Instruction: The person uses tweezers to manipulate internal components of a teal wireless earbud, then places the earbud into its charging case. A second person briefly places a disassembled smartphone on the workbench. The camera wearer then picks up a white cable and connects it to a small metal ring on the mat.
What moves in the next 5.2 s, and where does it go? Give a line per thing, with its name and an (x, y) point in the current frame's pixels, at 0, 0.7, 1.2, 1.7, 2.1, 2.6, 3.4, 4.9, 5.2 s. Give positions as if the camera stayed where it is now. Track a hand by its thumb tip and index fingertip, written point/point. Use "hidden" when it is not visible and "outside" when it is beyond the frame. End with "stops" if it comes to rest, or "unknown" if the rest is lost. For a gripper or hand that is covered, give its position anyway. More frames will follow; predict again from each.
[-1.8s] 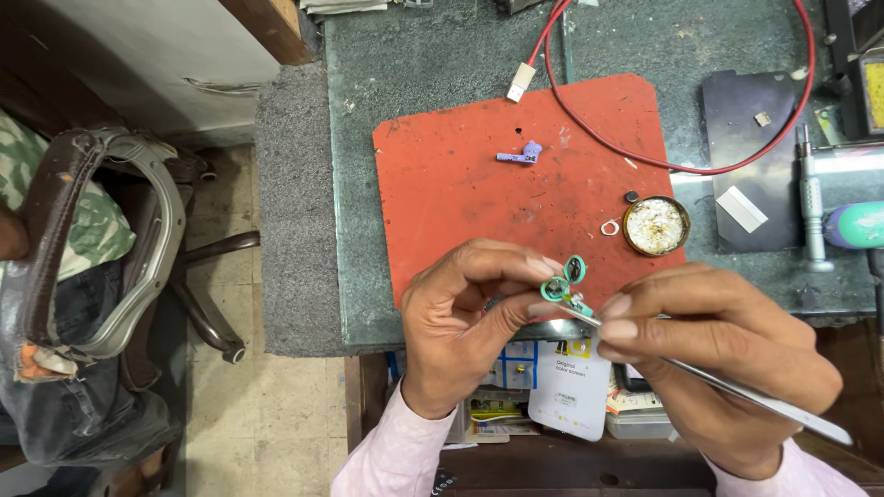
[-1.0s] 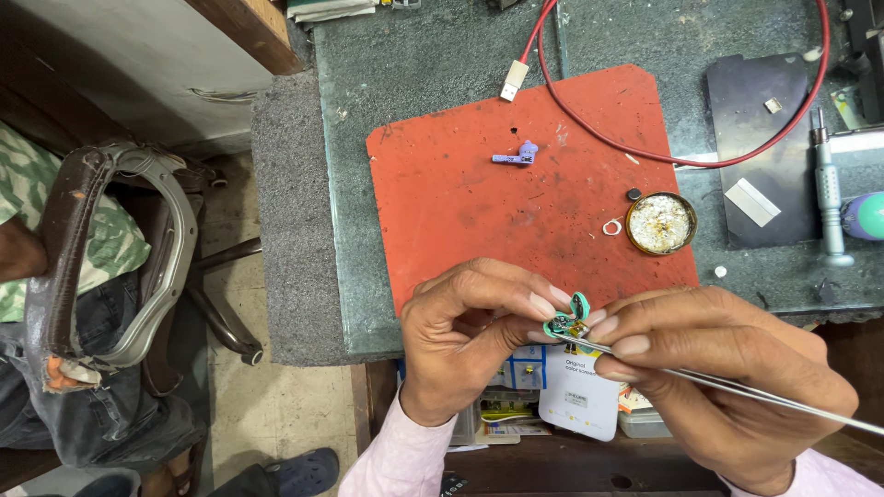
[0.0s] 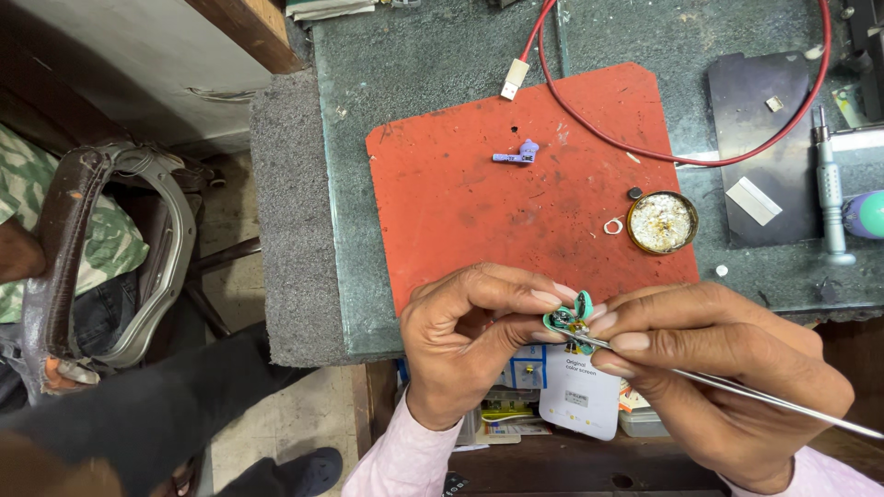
teal wireless earbud: (570, 319) (533, 307) (593, 328) (599, 368) (628, 406) (594, 438) (573, 347) (568, 342) (570, 348)
metal tweezers: (721, 384) (644, 370) (725, 422) (722, 476) outside outside (687, 448) (654, 492) (673, 494)
left hand: (547, 318)/(542, 304) (511, 296)/(508, 292) (563, 318)/(559, 313) (574, 364)/(572, 349) (599, 396)/(599, 382) (560, 424)/(556, 417) (544, 332)/(541, 333) (543, 334)/(537, 328) (541, 337)/(535, 336)
right hand: (605, 351)/(631, 329) (556, 343)/(572, 320) (619, 375)/(647, 368) (630, 415)/(652, 407) (673, 455)/(699, 453) outside (594, 397)/(622, 390) (577, 403)/(608, 403) (586, 410)/(617, 408)

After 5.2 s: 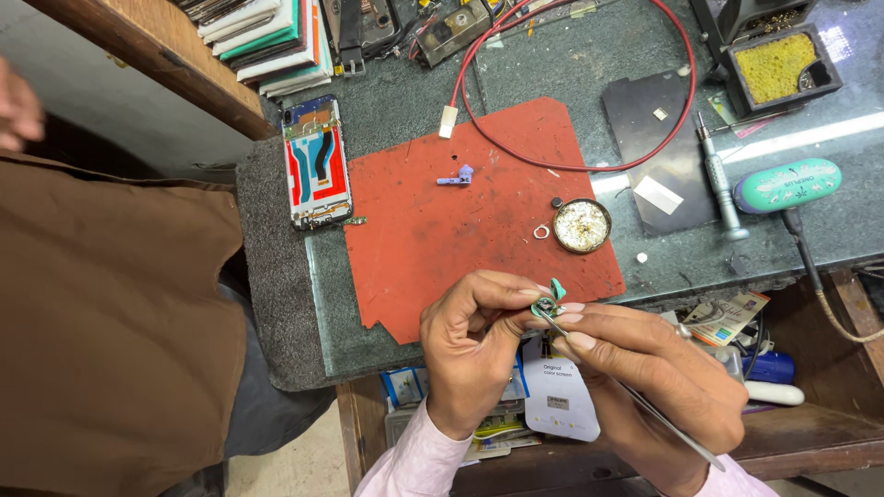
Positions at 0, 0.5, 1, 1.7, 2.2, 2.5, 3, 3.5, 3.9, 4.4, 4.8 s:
teal wireless earbud: (548, 304) (538, 304) (546, 296) (535, 315) (532, 319) (537, 318) (519, 307) (511, 321) (500, 342) (496, 327) (503, 321)
metal tweezers: (631, 391) (613, 393) (625, 375) (605, 401) (622, 397) (630, 385) (592, 362) (549, 364) (542, 425) (545, 407) (571, 378)
left hand: (530, 304)/(525, 303) (527, 309)/(518, 303) (527, 299)/(523, 296) (521, 318)/(514, 315) (516, 323)/(510, 318) (521, 323)/(514, 315) (512, 311)/(501, 305) (498, 330)/(485, 333) (492, 355)/(478, 346) (494, 340)/(477, 329) (497, 335)/(483, 324)
right hand: (564, 345)/(580, 332) (548, 350)/(562, 333) (560, 332)/(577, 321) (554, 366)/(557, 340) (554, 360)/(573, 347) (561, 360)/(579, 341) (539, 331)/(551, 328) (527, 346)/(535, 338) (507, 379)/(519, 384) (505, 358)/(516, 359) (523, 351)/(532, 340)

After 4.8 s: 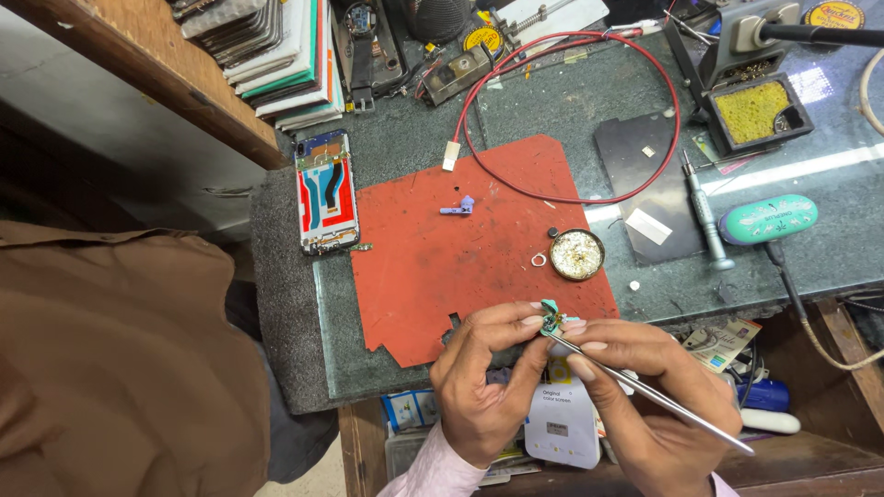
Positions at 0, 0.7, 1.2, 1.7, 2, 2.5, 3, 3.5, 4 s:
teal wireless earbud: (554, 320) (556, 316) (555, 319) (553, 317) (551, 316) (548, 316) (540, 306) stops
metal tweezers: (651, 392) (637, 397) (629, 395) (626, 398) (623, 395) (631, 394) (628, 359) (624, 362) (621, 363)
right hand: (581, 358)/(595, 343) (573, 351)/(587, 343) (575, 349)/(585, 338) (579, 355)/(582, 338) (570, 355)/(582, 339) (578, 346)/(591, 337) (567, 345)/(575, 327) (566, 344)/(573, 328) (561, 345)/(569, 329)

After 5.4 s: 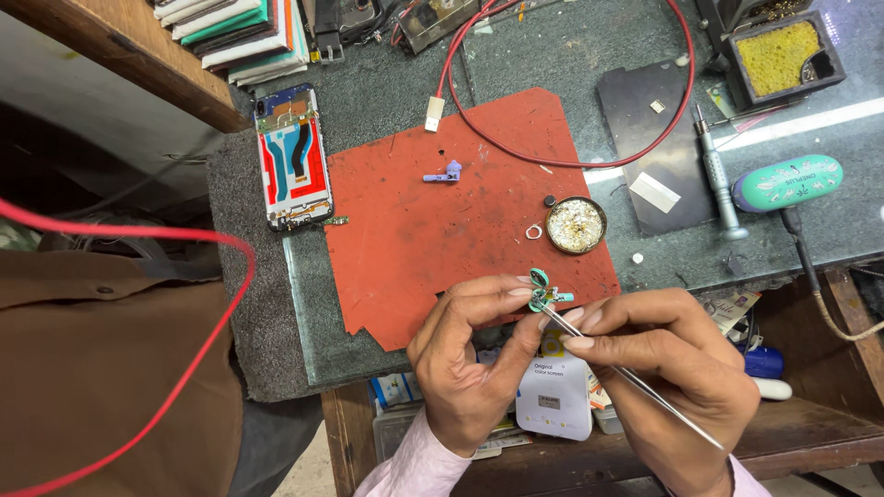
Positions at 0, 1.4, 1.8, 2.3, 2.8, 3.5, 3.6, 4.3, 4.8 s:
teal wireless earbud: (544, 294) (546, 298) (546, 295) (542, 293) (540, 293) (538, 295) (537, 296) (527, 290) (513, 280)
metal tweezers: (634, 378) (662, 386) (659, 388) (638, 401) (621, 405) (610, 415) (608, 416) (656, 416) (719, 307)
left hand: (539, 315)/(519, 293) (539, 320)/(519, 302) (538, 318)/(519, 300) (536, 317)/(516, 298) (534, 317)/(514, 294) (532, 321)/(511, 295) (533, 323)/(512, 297) (523, 314)/(499, 290) (499, 301)/(490, 271)
right hand: (578, 351)/(581, 338) (579, 350)/(609, 327) (578, 348)/(606, 322) (583, 355)/(582, 338) (582, 370)/(573, 338) (581, 395)/(574, 359) (582, 388)/(574, 359) (598, 365)/(627, 349) (675, 298)/(690, 282)

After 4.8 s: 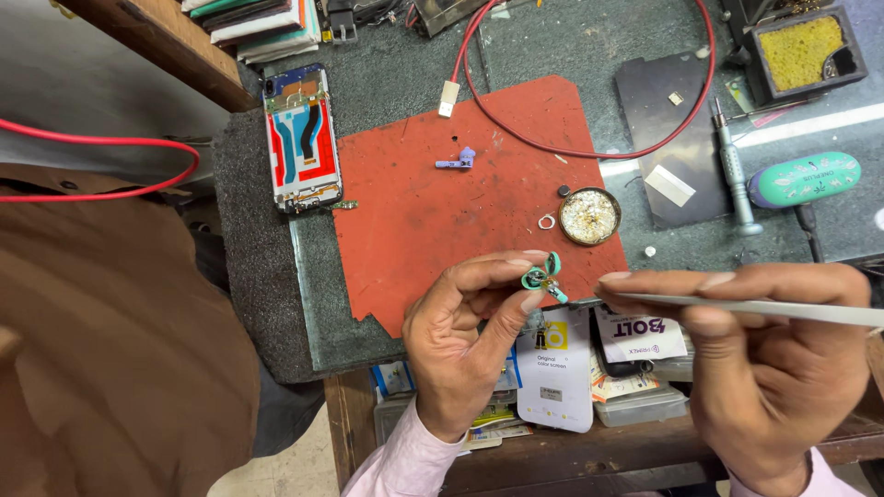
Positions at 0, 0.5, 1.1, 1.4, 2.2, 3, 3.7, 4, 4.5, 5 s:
teal wireless earbud: (544, 277) (543, 267) (543, 284) (536, 290) (538, 294) (525, 305) (533, 299) stops
metal tweezers: (746, 308) (671, 318) (669, 344) (679, 326) (669, 330) (635, 369) (656, 339) (651, 336) (653, 331) (644, 339)
left hand: (529, 297)/(522, 268) (526, 285)/(518, 257) (543, 311)/(530, 274) (524, 304)/(519, 278) (521, 302)/(519, 287) (510, 306)/(507, 297) (517, 298)/(516, 290) stops
right hand: (704, 299)/(719, 284) (602, 302)/(609, 293) (594, 321)/(600, 314) (609, 326)/(621, 312) (593, 321)/(597, 307) (562, 343)/(574, 323) (579, 321)/(590, 309) (580, 322)/(587, 310) (579, 318)/(590, 305) (575, 322)/(580, 308)

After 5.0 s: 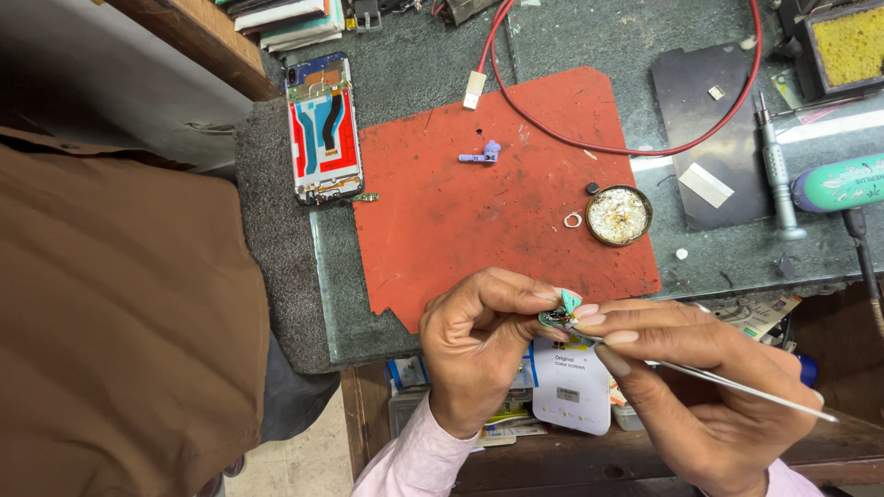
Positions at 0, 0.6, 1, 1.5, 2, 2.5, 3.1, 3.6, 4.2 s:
teal wireless earbud: (562, 315) (554, 309) (553, 308) (570, 311) (562, 287) (558, 282) (553, 272) (555, 291) (586, 271)
metal tweezers: (698, 373) (671, 390) (672, 387) (703, 349) (720, 340) (697, 297) (662, 344) (641, 405) (669, 383)
left hand: (545, 309)/(544, 305) (540, 307)/(537, 301) (541, 310)/(538, 300) (548, 307)/(547, 302) (551, 303)/(546, 280) (544, 296)/(538, 272) (542, 288)/(529, 266) (543, 304)/(533, 284) (567, 295)/(564, 259)
right hand: (615, 346)/(623, 333) (584, 343)/(608, 330) (585, 343)/(605, 327) (617, 331)/(631, 323) (656, 320)/(667, 316) (628, 294)/(632, 271) (577, 285)/(586, 265) (586, 319)/(571, 291) (619, 306)/(604, 264)

